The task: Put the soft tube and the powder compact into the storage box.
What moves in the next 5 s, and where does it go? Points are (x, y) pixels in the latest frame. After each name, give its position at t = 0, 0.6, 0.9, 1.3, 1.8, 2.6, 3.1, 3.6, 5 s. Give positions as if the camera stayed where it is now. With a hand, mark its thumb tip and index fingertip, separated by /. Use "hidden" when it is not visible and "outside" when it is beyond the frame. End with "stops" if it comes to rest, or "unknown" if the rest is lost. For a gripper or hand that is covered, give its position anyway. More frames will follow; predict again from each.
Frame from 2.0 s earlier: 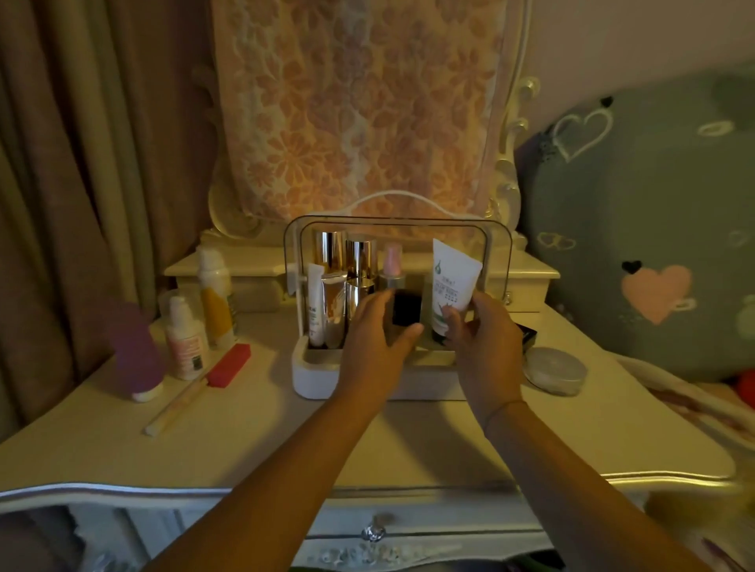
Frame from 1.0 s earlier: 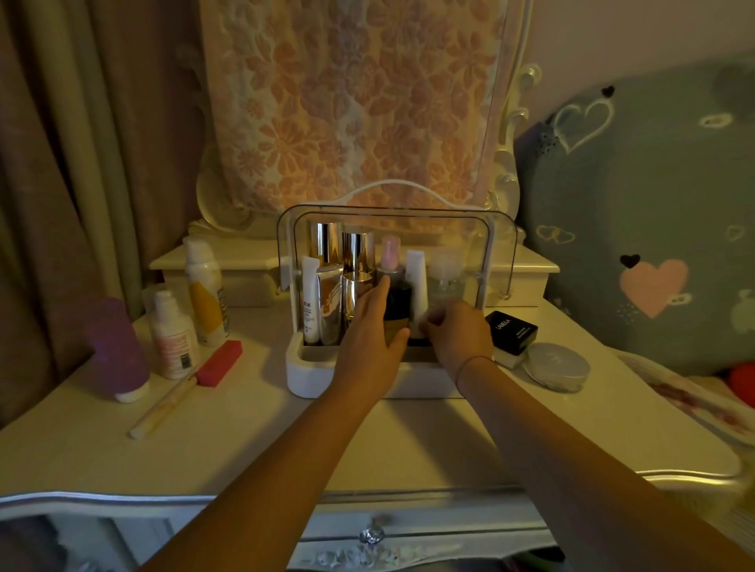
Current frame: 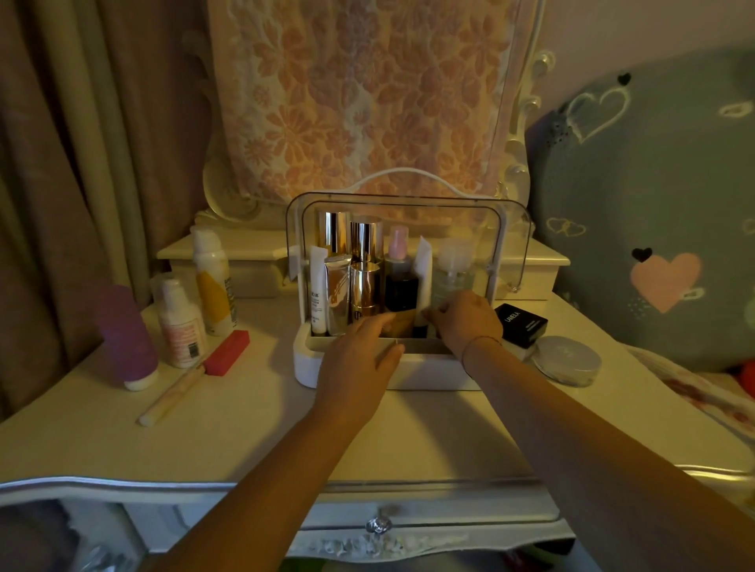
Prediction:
round silver powder compact: (566, 360) (566, 360) (566, 360) (566, 360) (561, 359) (553, 357) (555, 359) (543, 351) (455, 323)
left hand: (399, 340)/(395, 309) (399, 351)/(400, 349) (400, 350)/(399, 347) (400, 352)/(401, 347) (398, 351)/(400, 344) (397, 351)/(399, 344) (397, 350)/(400, 346) (419, 349)/(413, 331) (428, 312)/(430, 303)
right hand: (426, 306)/(444, 318) (421, 308)/(445, 317) (423, 305)/(446, 318) (426, 300)/(445, 321) (520, 333)/(538, 317) (534, 357)/(557, 336) (530, 351)/(584, 354) (540, 348)/(558, 312) (475, 337)/(474, 310)

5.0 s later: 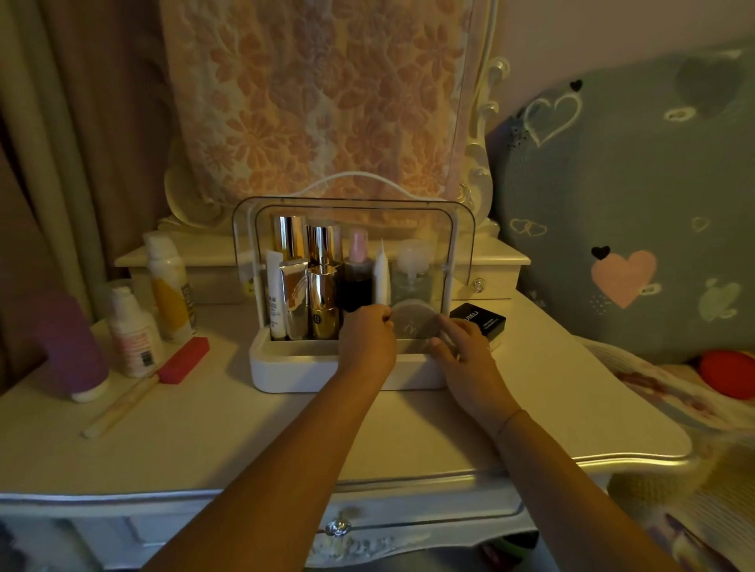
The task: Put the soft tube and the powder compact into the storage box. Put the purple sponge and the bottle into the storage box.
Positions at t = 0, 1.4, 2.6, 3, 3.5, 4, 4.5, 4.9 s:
round silver powder compact: (413, 323) (386, 324) stops
purple sponge-like tube: (71, 347) (54, 342) (281, 301) (268, 318) (271, 316) (263, 319) (258, 318) (254, 316)
small white pump bottle with pink label: (133, 333) (133, 333) (133, 333) (133, 333) (133, 325) (192, 313) (215, 318) (235, 314)
left hand: (387, 313)/(390, 304) (111, 339)/(23, 334) (282, 319)/(279, 298) (205, 314)/(195, 306) (157, 333)/(140, 330) (141, 325)/(122, 312) (224, 324)/(203, 297) (237, 317)/(235, 314)
right hand: (432, 336)/(432, 310) (440, 335)/(440, 319) (293, 323)/(288, 309) (274, 346)/(283, 335) (271, 345)/(284, 344) (284, 335)/(292, 330) (289, 336)/(296, 322) (290, 336)/(297, 319)

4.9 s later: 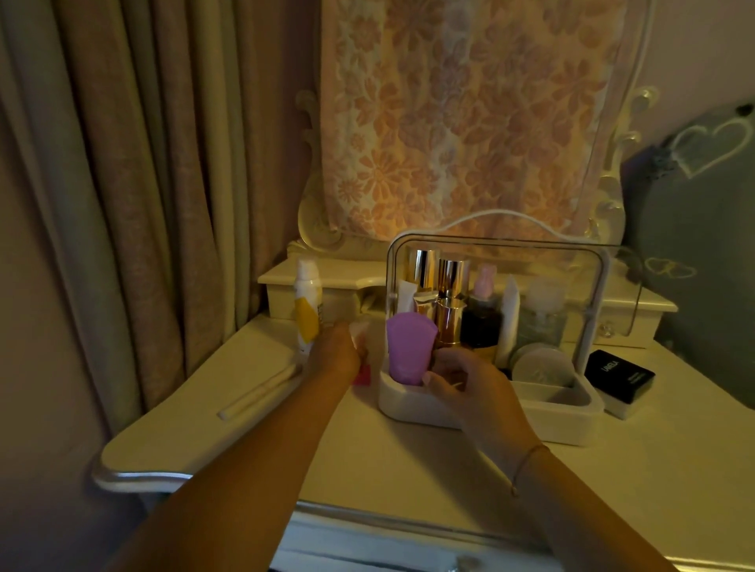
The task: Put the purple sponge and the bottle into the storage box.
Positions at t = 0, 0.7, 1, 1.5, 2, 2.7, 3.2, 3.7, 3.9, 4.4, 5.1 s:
small white pump bottle with pink label: (360, 336) (344, 336) (428, 360) (471, 346) (458, 347) (458, 356) stops
slim beige cosmetic stick: (260, 392) (260, 392) (260, 392) (260, 392) (241, 373) (261, 363) (481, 371) (489, 341) (481, 349) stops
left hand: (359, 338)/(356, 335) (362, 356)/(337, 325) (428, 401)/(417, 346) (236, 372)/(215, 356) (235, 374)/(239, 358) (252, 376)/(247, 346) (459, 395)/(460, 366) (357, 351)/(331, 326) (358, 353)/(334, 332) (351, 353)/(330, 333) (333, 310)/(302, 299)
right hand: (423, 367)/(427, 350) (419, 381)/(429, 363) (405, 385)/(414, 343) (452, 344)/(469, 316) (436, 355)/(460, 326) (460, 357)/(480, 334) (461, 376)/(453, 383) (482, 338)/(481, 349) (473, 354)/(473, 361) (471, 362)/(471, 351) (562, 385)/(561, 364)

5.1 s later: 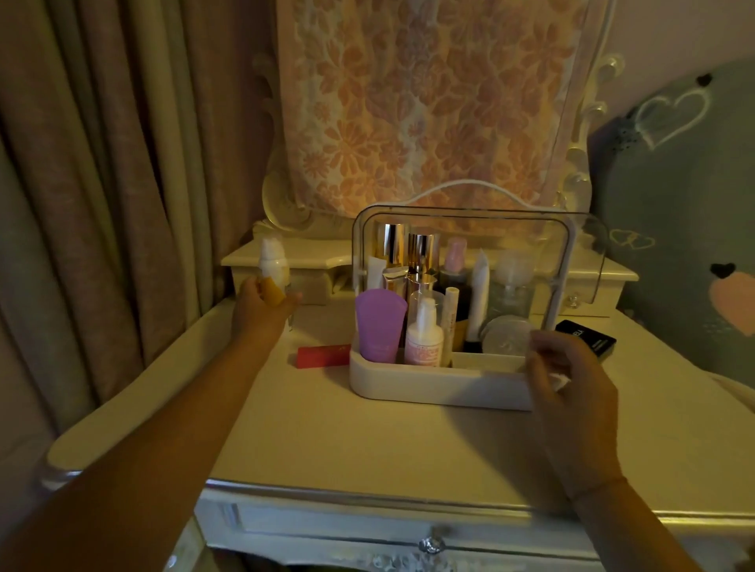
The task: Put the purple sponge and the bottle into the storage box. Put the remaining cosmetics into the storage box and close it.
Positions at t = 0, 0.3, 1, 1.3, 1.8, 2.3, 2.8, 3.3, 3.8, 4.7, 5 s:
white and yellow spray bottle: (275, 281) (273, 280) (273, 320) stops
black square powder case: (589, 340) (589, 340) (586, 352) (618, 365) (542, 348) (524, 345) (527, 356) stops
foundation bottle with black cap: (460, 314) (460, 314) (460, 314) (460, 314) (460, 314) (460, 314) (460, 314) (460, 314) (461, 306) (527, 313) (599, 351)
left hand: (300, 291)/(267, 281) (291, 302)/(269, 297) (293, 346)/(272, 330) (295, 353)/(278, 339) (296, 353)/(276, 339) (296, 354)/(282, 340) stops
right hand: (528, 354)/(527, 334) (575, 357)/(589, 336) (571, 343)/(589, 342) (602, 384)/(621, 341) (533, 359)/(538, 289) (517, 353)/(509, 304) (530, 351)/(511, 323) (468, 280)/(452, 258) (454, 304)/(444, 280) (545, 278)/(532, 252) (614, 325)/(602, 302)

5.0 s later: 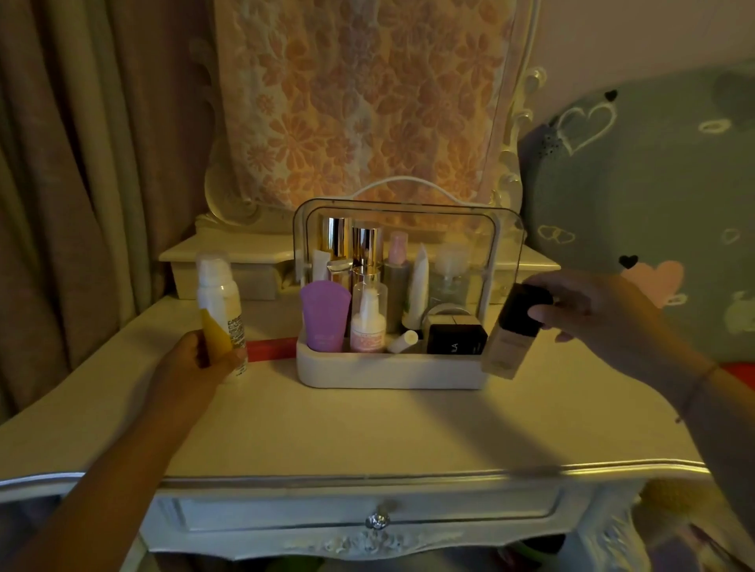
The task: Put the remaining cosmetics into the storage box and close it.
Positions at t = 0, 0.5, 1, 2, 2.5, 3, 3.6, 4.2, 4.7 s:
white and yellow spray bottle: (222, 315) (218, 312) (426, 274) (403, 273) (391, 284) (393, 254) stops
foundation bottle with black cap: (516, 330) (530, 342) (537, 328) (537, 328) (537, 328) (530, 341) (536, 339) (415, 289) (415, 302)
left hand: (243, 349)/(229, 339) (246, 345)/(237, 331) (432, 352)/(415, 308) (355, 355)/(316, 297) (352, 356)/(315, 302) (342, 364)/(306, 310) (341, 362)/(303, 312) (364, 359)/(288, 284) (418, 333)/(344, 252)
right hand: (530, 308)/(519, 288) (539, 322)/(528, 299) (421, 333)/(413, 282) (384, 295)/(406, 264) (392, 287)/(403, 301) (514, 315)/(533, 298) (541, 330)/(541, 305) (422, 271)/(420, 249) (421, 282)/(418, 264)

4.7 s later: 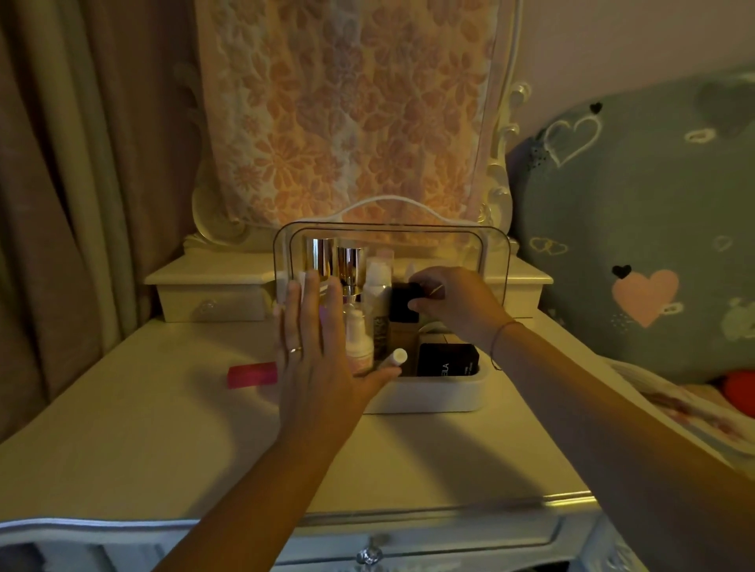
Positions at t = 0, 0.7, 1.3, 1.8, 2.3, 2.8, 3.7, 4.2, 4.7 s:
slim beige cosmetic stick: (393, 360) (387, 317) hidden hidden hidden hidden (374, 349) hidden hidden
pink-red rectangular lipstick: (252, 375) (252, 375) (252, 375) (252, 375) (252, 375) (252, 375) (255, 375) (264, 389) (427, 326)
left hand: (405, 357)/(326, 276) (391, 320)/(370, 270) (390, 322)/(378, 268) (390, 322)/(367, 258) (388, 326)/(376, 277) (386, 328)/(375, 280) (256, 382)/(250, 366) (265, 403)/(257, 374) (318, 369)/(274, 327)
right hand: (409, 302)/(406, 283) (407, 304)/(404, 279) (407, 305)/(407, 275) (408, 313)/(417, 287) (405, 316)/(416, 289) (405, 316)/(414, 290) (435, 368)/(443, 337) (330, 387)/(326, 368) (433, 316)/(434, 296)

